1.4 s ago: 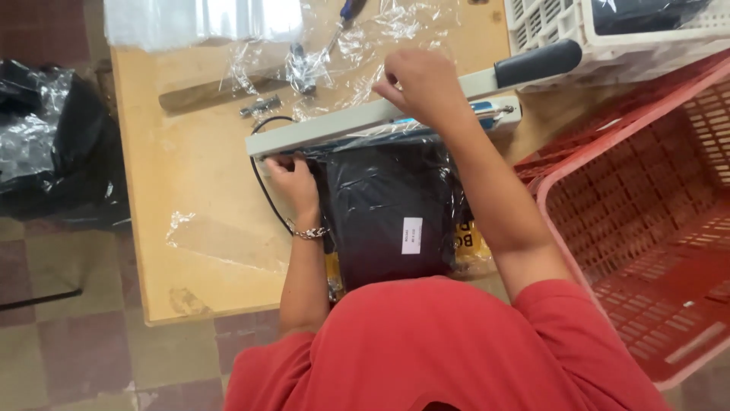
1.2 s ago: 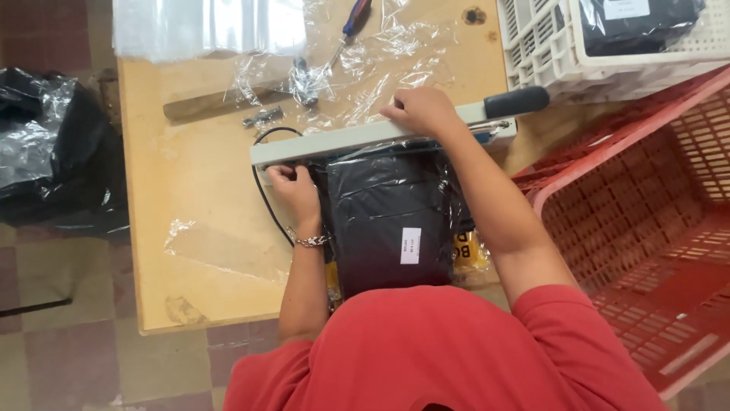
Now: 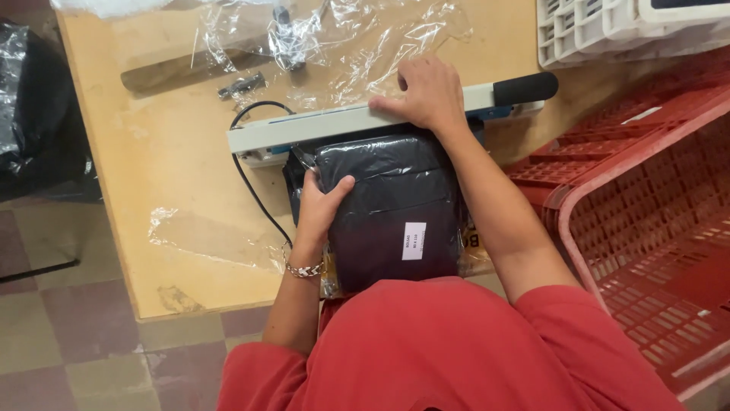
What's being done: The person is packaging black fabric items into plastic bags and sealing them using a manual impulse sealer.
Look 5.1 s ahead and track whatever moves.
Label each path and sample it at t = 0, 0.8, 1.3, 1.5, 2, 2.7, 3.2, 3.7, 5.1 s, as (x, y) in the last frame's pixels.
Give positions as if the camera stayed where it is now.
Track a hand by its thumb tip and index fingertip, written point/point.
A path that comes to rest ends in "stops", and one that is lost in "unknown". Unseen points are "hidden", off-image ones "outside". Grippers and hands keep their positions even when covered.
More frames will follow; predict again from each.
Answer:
black bundle in clear plastic bag with white label: (390, 211) (388, 212) (388, 213) (388, 214) (388, 213) (392, 223) (349, 253) outside outside
impulse sealer with black-handled lever: (390, 114) (390, 114) (391, 116) (390, 115) (390, 113) (389, 115) (397, 104) (423, 92) (423, 92)
left hand: (350, 176)/(331, 164) (355, 177)/(331, 163) (353, 177)/(327, 164) (351, 177)/(318, 166) (349, 177)/(331, 164) (356, 187)/(337, 173) (312, 252)/(279, 237) (165, 363)/outside outside
right hand: (374, 99)/(409, 92) (373, 99)/(410, 95) (374, 100)/(410, 95) (374, 100)/(410, 96) (370, 99)/(409, 94) (368, 97)/(409, 95) (363, 88)/(400, 84) (524, 265)/(498, 126) outside

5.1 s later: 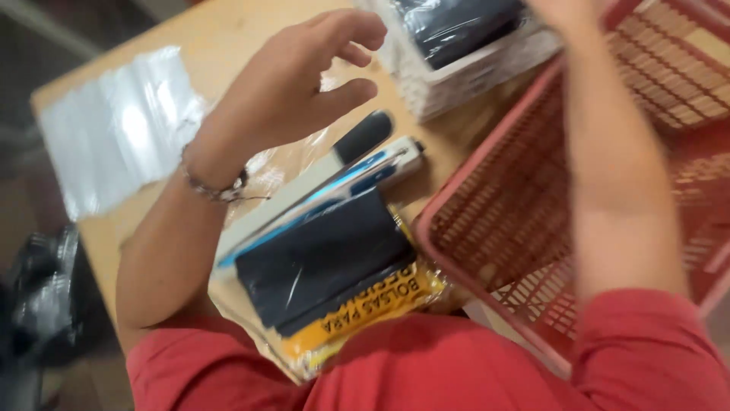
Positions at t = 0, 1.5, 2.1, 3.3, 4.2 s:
clear plastic offcut strip: (212, 353) (212, 353) hidden (125, 322) hidden
right hand: (478, 19)/(494, 5) (362, 406)/(347, 386) (389, 360)/(375, 350) (361, 273)/(354, 231) (363, 277)/(357, 232)

